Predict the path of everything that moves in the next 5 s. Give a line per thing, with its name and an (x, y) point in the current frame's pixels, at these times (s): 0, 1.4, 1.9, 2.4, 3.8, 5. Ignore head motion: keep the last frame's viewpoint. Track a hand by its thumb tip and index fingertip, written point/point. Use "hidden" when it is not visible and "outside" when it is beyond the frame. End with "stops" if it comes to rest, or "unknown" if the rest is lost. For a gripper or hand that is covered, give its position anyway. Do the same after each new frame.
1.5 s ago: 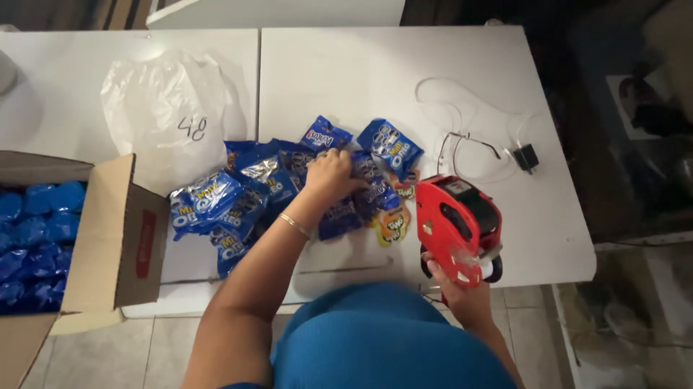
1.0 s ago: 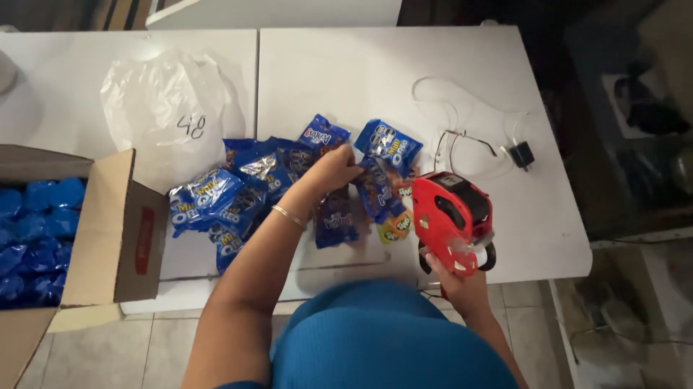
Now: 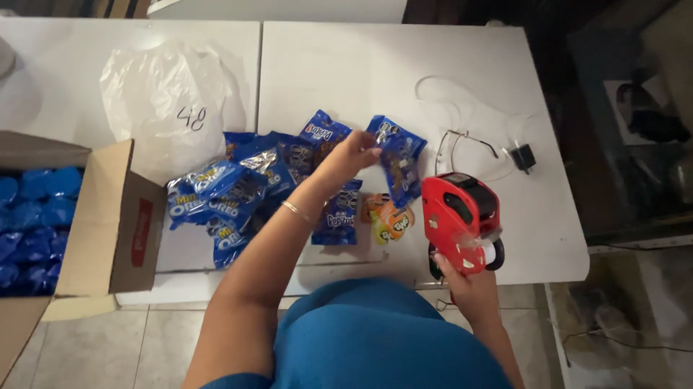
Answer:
red price label gun: (460, 221) (446, 228) (449, 225) (455, 226) (456, 207) (446, 216)
dark blue Pepitos packet: (338, 214) (372, 196) (377, 228) stops
dark blue Pepitos packet: (323, 135) (323, 135) (328, 141) (342, 137) (363, 133) (354, 120)
dark blue Pepitos packet: (296, 156) (296, 156) (296, 156) (296, 156) (296, 156) (321, 199)
left hand: (378, 151)/(372, 144) (357, 165)/(353, 171) (335, 140)/(310, 129) (324, 124)/(302, 119) (342, 106)/(336, 109) (327, 172)/(325, 173)
right hand: (438, 263)/(440, 255) (426, 266)/(431, 244) (427, 264)/(429, 248) (431, 265)/(432, 247) (433, 246)/(433, 230) (427, 257)/(428, 241)

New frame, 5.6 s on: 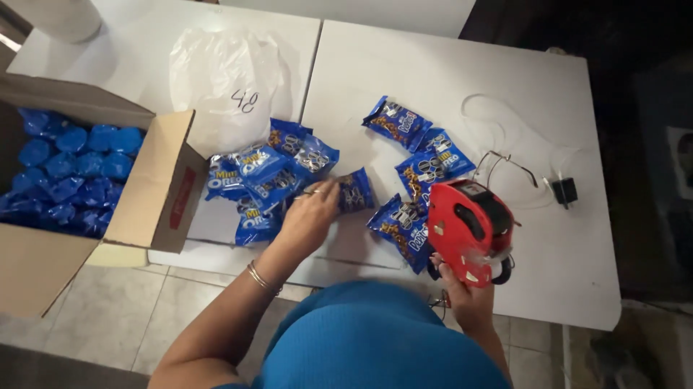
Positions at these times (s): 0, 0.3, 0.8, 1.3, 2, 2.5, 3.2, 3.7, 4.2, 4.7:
red price label gun: (470, 230) (457, 231) (457, 234) (442, 228) (460, 230) (447, 223) (431, 218) (475, 229) (459, 229) (458, 218)
dark blue Pepitos packet: (350, 192) (352, 193) (373, 201) (383, 204) (383, 183) (380, 197) (384, 174) (379, 165) (359, 181) (359, 181)
blue Mini Oreo packet: (313, 156) (313, 156) (313, 156) (313, 156) (313, 156) (313, 156) (313, 156) (313, 156) (310, 162) (342, 130)
left hand: (323, 209)/(339, 186) (333, 207)/(335, 179) (355, 193)/(339, 185) (373, 191)/(357, 171) (384, 175)/(370, 149) (385, 209)/(389, 157) (395, 209)/(379, 143) (380, 173)/(372, 134) (314, 147)/(317, 143) (322, 111)/(318, 112)
right hand: (443, 269)/(442, 253) (434, 272)/(433, 255) (435, 273)/(434, 257) (413, 258)/(420, 265) (437, 270)/(435, 255) (426, 265)/(428, 245) (416, 267)/(428, 255) (447, 269)/(441, 258) (435, 271)/(436, 253) (430, 261)/(431, 241)

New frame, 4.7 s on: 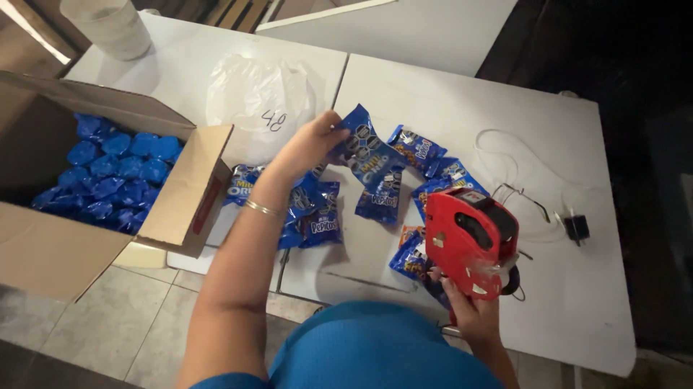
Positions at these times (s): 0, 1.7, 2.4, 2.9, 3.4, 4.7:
red price label gun: (471, 241) (479, 238) (474, 245) (472, 244) (458, 241) (491, 254)
blue Mini Oreo packet: (366, 149) (394, 202) (394, 218) stops
dark blue Pepitos packet: (311, 153) (311, 153) (317, 160) (329, 162) (367, 150) (424, 173)
left hand: (347, 132)/(342, 132) (370, 198)/(369, 194) (311, 151)/(299, 143) (325, 147)/(322, 147) (344, 124)/(331, 127) (400, 165)/(396, 154)
right hand: (443, 282)/(444, 262) (451, 274)/(450, 268) (452, 283)/(459, 256) (449, 283)/(446, 266) (437, 284)/(435, 263) (457, 290)/(456, 275)

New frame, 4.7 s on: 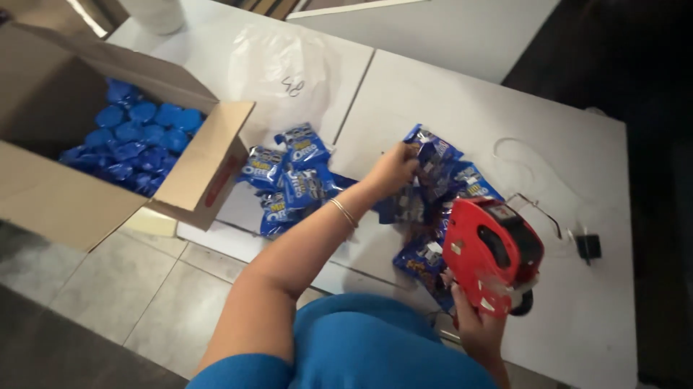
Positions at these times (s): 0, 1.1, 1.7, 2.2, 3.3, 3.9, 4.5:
red price label gun: (492, 254) (457, 249) (438, 205) (493, 230) (458, 240) (470, 252) (429, 216)
dark blue Pepitos packet: (434, 170) (428, 153) stops
blue Mini Oreo packet: (302, 144) (325, 155) (387, 152) (397, 154) (420, 185) stops
blue Mini Oreo packet: (262, 168) (262, 168) (262, 168) (262, 168) (267, 166) (298, 162) (376, 170)
left hand: (412, 160)/(410, 150) (328, 162)/(334, 132) (384, 184)/(393, 126) (393, 182)/(396, 129) (271, 175)/(259, 166) (300, 169)/(289, 153) (377, 187)/(368, 160)
right hand: (453, 286)/(454, 272) (432, 287)/(438, 265) (405, 245)/(420, 229) (454, 265)/(467, 242) (431, 277)/(446, 246) (440, 286)/(449, 263) (404, 257)/(429, 228)

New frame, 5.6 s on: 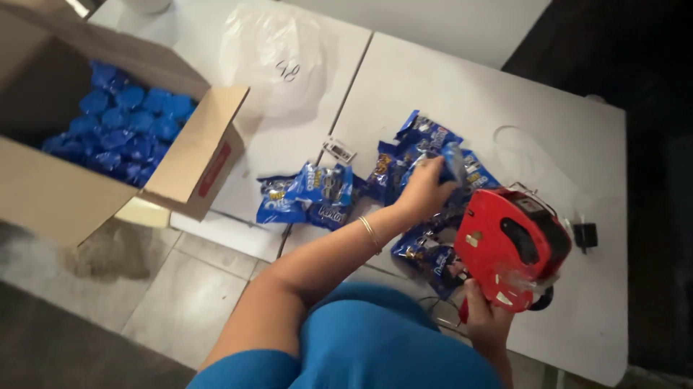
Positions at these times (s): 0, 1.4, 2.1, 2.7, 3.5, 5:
red price label gun: (511, 249) (443, 225) (441, 226) (450, 232) (475, 239) (389, 225)
blue Mini Oreo packet: (325, 184) (321, 175) (373, 182) (371, 175) (350, 114) (349, 116)
blue Mini Oreo packet: (281, 199) (281, 199) (281, 199) (281, 199) (281, 199) (329, 176)
left hand: (454, 187)/(445, 161) (328, 164)/(322, 147) (376, 208)/(364, 145) (371, 204)/(366, 139) (330, 128)/(323, 106) (328, 166)/(318, 168)
right hand: (471, 282)/(481, 270) (416, 263)/(435, 254) (414, 267)/(422, 248) (446, 281)/(439, 265) (457, 282)/(470, 254) (390, 274)/(394, 271)

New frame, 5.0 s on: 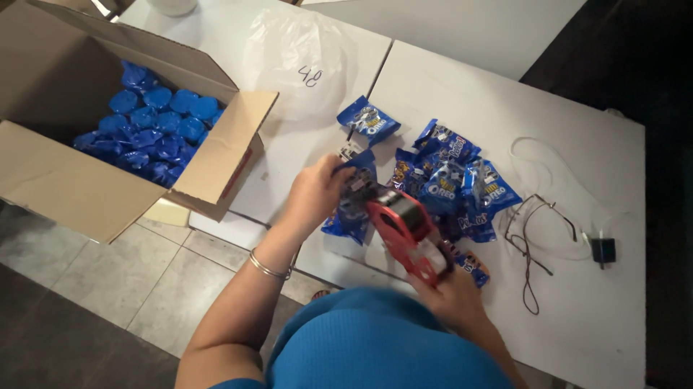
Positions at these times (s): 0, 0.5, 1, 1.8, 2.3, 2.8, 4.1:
red price label gun: (409, 232) (457, 246) (455, 250) (445, 240) (431, 242) (607, 311) hidden
blue Mini Oreo packet: (355, 182) (309, 161) (301, 167) stops
dark blue Pepitos packet: (349, 219) (349, 219) (366, 208) (359, 195) (389, 191) (413, 208) (357, 209)
left hand: (351, 172)/(341, 173) (296, 143)/(287, 145) (366, 226)/(349, 178) (365, 228)/(353, 170) (383, 234)/(379, 177) (399, 243)/(392, 185) (363, 247)/(354, 199)
right hand: (409, 282)/(414, 279) (438, 291)/(444, 262) (436, 288)/(434, 269) (424, 282)/(421, 267) (419, 290)/(422, 266) (555, 330)/(551, 320) (491, 227)/(511, 208)

